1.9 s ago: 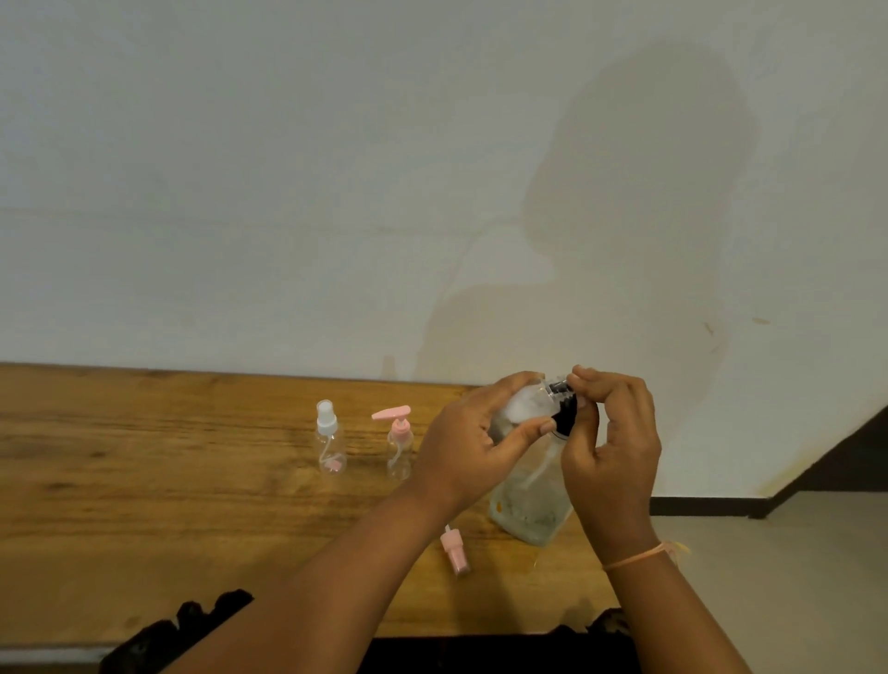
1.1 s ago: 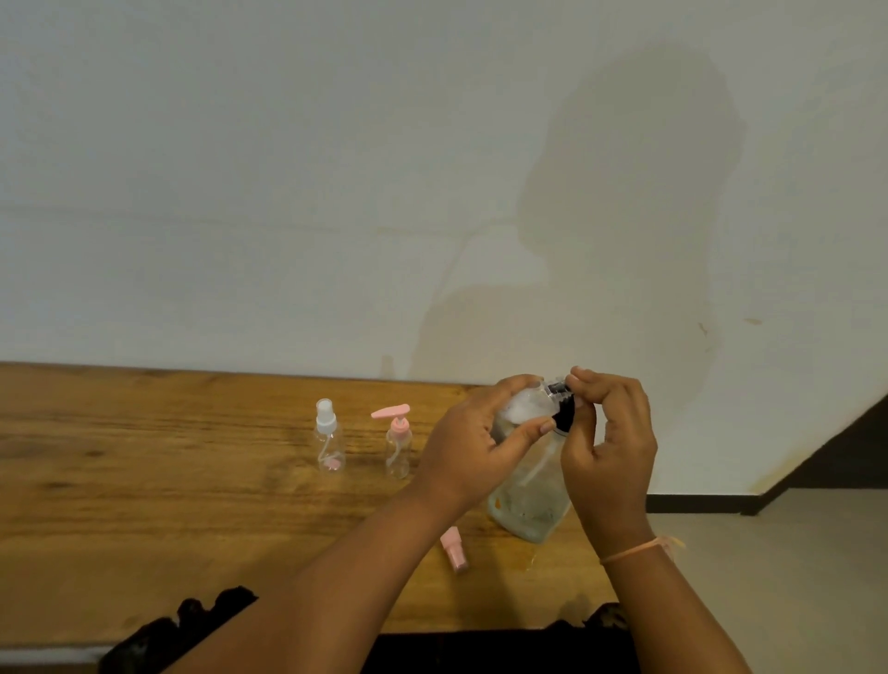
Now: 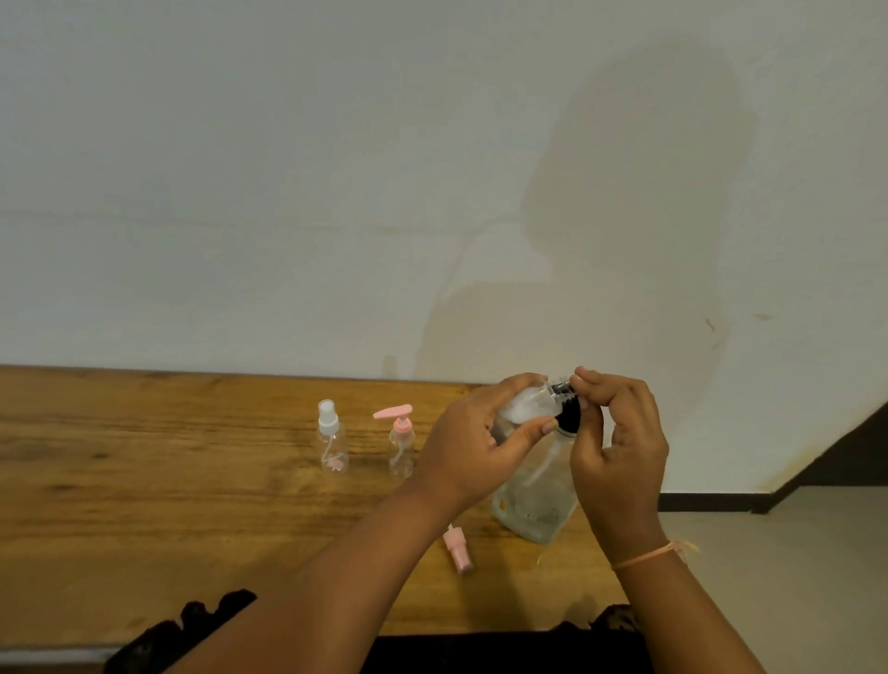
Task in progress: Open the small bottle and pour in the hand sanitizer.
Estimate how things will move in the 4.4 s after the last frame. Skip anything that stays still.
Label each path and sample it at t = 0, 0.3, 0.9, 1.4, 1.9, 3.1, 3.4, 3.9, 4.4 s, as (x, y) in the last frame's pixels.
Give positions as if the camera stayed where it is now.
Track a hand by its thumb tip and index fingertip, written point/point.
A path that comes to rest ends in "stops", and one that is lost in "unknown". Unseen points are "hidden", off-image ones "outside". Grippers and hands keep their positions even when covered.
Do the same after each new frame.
right hand: (586, 400)/(572, 382) (586, 400)/(571, 383) (587, 400)/(571, 381) (586, 405)/(572, 385) (587, 405)/(572, 385) (584, 404)/(570, 384) (587, 403)/(571, 384) (592, 394)/(578, 374) (595, 383)/(583, 364)

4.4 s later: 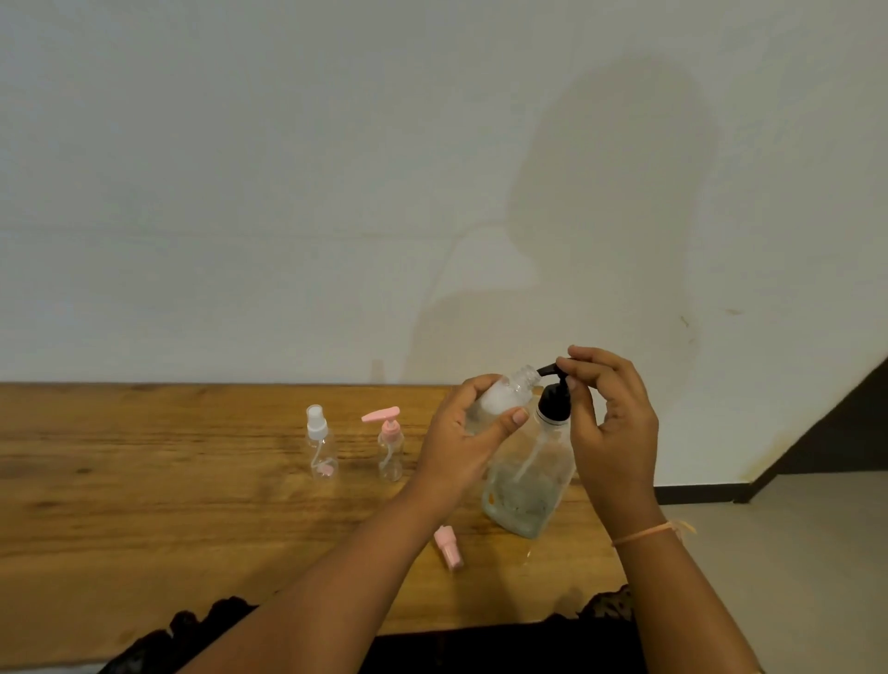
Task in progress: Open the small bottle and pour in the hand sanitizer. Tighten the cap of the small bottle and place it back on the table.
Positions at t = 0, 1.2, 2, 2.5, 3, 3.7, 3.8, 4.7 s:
small clear spray bottle: (497, 400) (418, 465) (407, 463) (411, 467) (431, 478) (441, 473) stops
pink spray cap with tube: (448, 546) (443, 533) (487, 472) (481, 469) (455, 456) (452, 438) (451, 434) (455, 429)
left hand: (529, 411)/(513, 380) (445, 478)/(422, 445) (435, 476)/(411, 442) (434, 483)/(414, 448) (459, 497)/(439, 461) (473, 492)/(446, 458) (474, 491)/(445, 459) (479, 483)/(451, 455)
right hand: (573, 378)/(561, 360) (422, 536)/(443, 505) (468, 458)/(456, 469) (461, 466)/(454, 449) (458, 456)/(440, 437) (448, 447)/(445, 400) (442, 445)/(443, 409) (431, 442)/(446, 417)

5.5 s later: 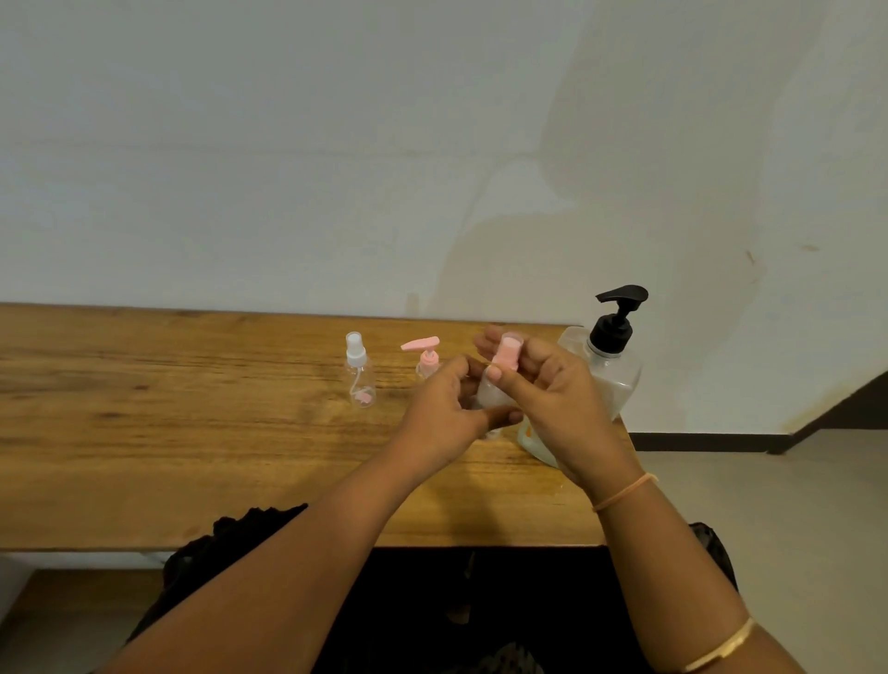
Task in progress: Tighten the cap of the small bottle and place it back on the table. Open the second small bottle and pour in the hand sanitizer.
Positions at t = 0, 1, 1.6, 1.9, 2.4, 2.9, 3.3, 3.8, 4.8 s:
small clear spray bottle: (494, 395) (480, 390) (465, 390) (456, 397) (473, 398) (472, 383) (472, 378) stops
pink spray cap with tube: (506, 353) (491, 351) (481, 350) (467, 356) (478, 363) (478, 356) (479, 349) stops
small bottle with pink pump: (427, 367) (427, 367) (427, 367) (427, 367) (427, 367) (427, 367) (427, 367) (427, 367) (452, 378)
left hand: (519, 413)/(498, 381) (506, 391)/(491, 373) (481, 373)/(475, 384) (479, 392)/(466, 380) (474, 425)/(453, 375) (418, 416)/(424, 392) (411, 412)/(419, 384) (429, 400)/(406, 377) (471, 397)/(458, 376)
right hand: (485, 369)/(486, 330) (480, 360)/(476, 338) (471, 358)/(468, 330) (442, 368)/(455, 358) (457, 386)/(471, 374) (475, 379)/(476, 361) (471, 375)/(476, 354) (479, 403)/(488, 375) (441, 372)/(453, 357)

